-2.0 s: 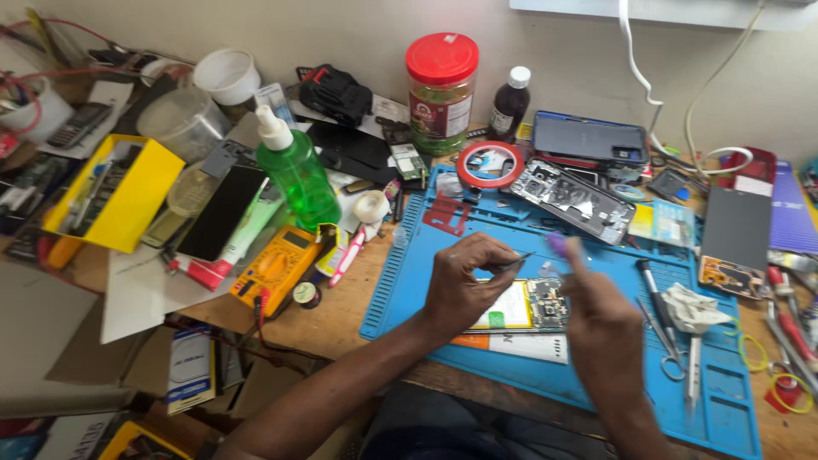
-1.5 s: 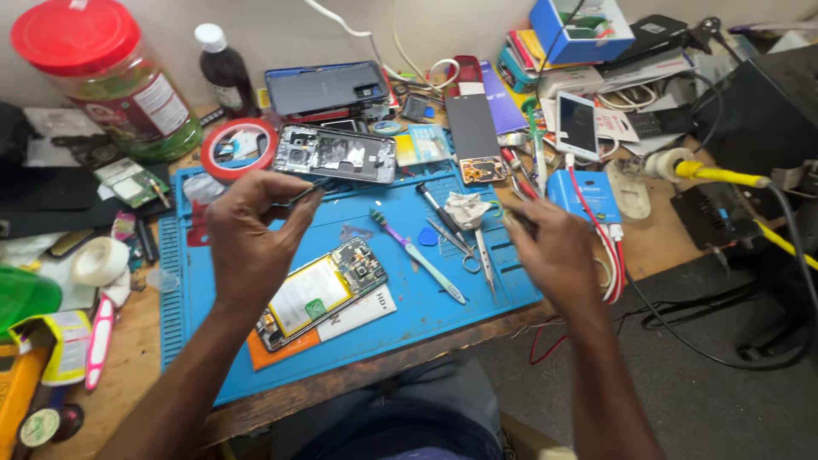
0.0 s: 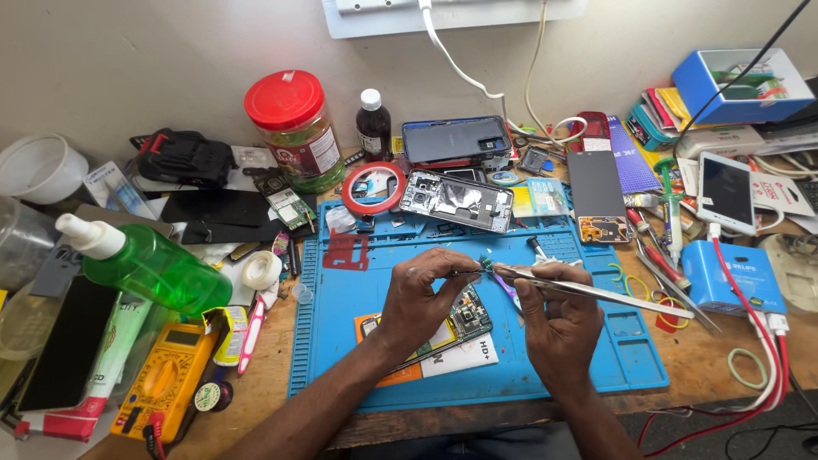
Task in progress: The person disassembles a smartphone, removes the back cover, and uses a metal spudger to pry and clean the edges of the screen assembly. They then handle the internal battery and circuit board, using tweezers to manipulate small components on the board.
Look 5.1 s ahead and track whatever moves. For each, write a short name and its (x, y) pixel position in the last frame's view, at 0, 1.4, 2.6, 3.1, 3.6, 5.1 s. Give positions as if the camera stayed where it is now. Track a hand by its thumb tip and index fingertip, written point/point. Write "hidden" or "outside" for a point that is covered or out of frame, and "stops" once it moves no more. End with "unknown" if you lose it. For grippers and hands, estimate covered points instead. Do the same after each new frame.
long metal tweezers: (594, 293) (584, 302) (584, 274) (583, 291) (580, 282) (583, 296)

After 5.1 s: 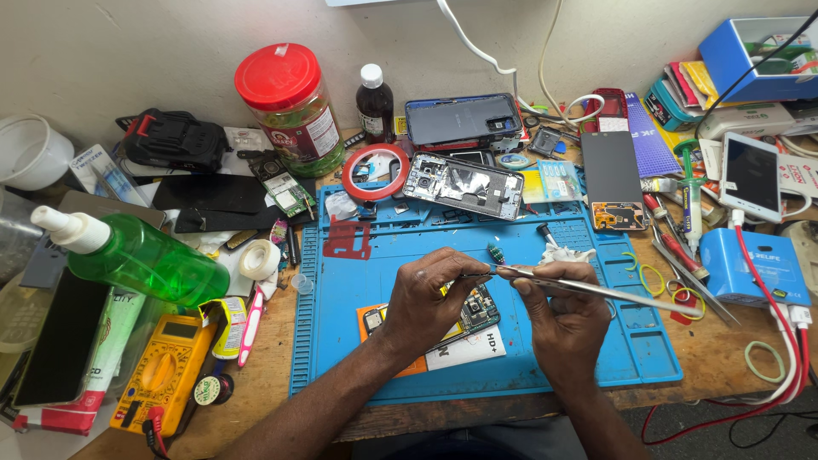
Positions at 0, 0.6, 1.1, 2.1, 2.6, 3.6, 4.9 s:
long metal tweezers: (599, 291) (599, 282) (601, 273) (586, 298) (603, 300) (580, 277) (588, 293)
small dark circuit board: (478, 273) (479, 275) (479, 277) (463, 263) (467, 275) (464, 275) (457, 265)
left hand: (482, 279)/(488, 272) (484, 282)/(488, 274) (487, 283)/(490, 276) (480, 268)/(477, 264) (482, 277)/(478, 275) (480, 277)/(477, 277) (479, 268)/(467, 267)
right hand: (522, 283)/(537, 271) (527, 282)/(540, 270) (528, 281)/(542, 266) (517, 287)/(535, 274) (523, 287)/(540, 270) (503, 281)/(516, 269) (522, 283)/(538, 272)

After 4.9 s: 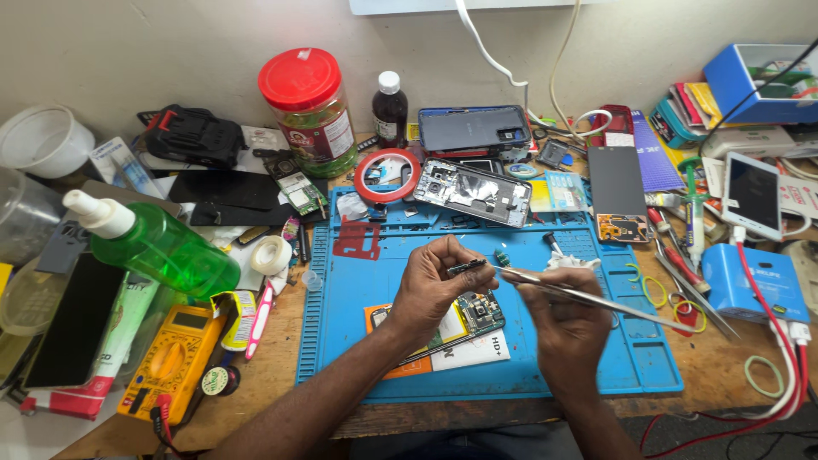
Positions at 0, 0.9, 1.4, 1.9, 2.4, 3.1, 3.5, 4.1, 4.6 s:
long metal tweezers: (594, 300) (588, 306) (594, 288) (596, 292) (621, 302) (590, 312) (598, 284) (604, 285) (599, 310)
small dark circuit board: (467, 267) (476, 280) (478, 279) (468, 273) (480, 280) stops
left hand: (488, 271)/(477, 270) (493, 281)/(486, 280) (496, 283)/(489, 282) (491, 280)/(478, 278) (497, 283)/(486, 282) stops
right hand: (530, 288)/(546, 278) (511, 293)/(526, 281) (526, 285)/(540, 276) (535, 285)/(551, 275) (540, 287)/(558, 278) (512, 295)/(530, 283) (521, 289)/(537, 277) (525, 289)/(540, 279) (517, 296)/(533, 286)

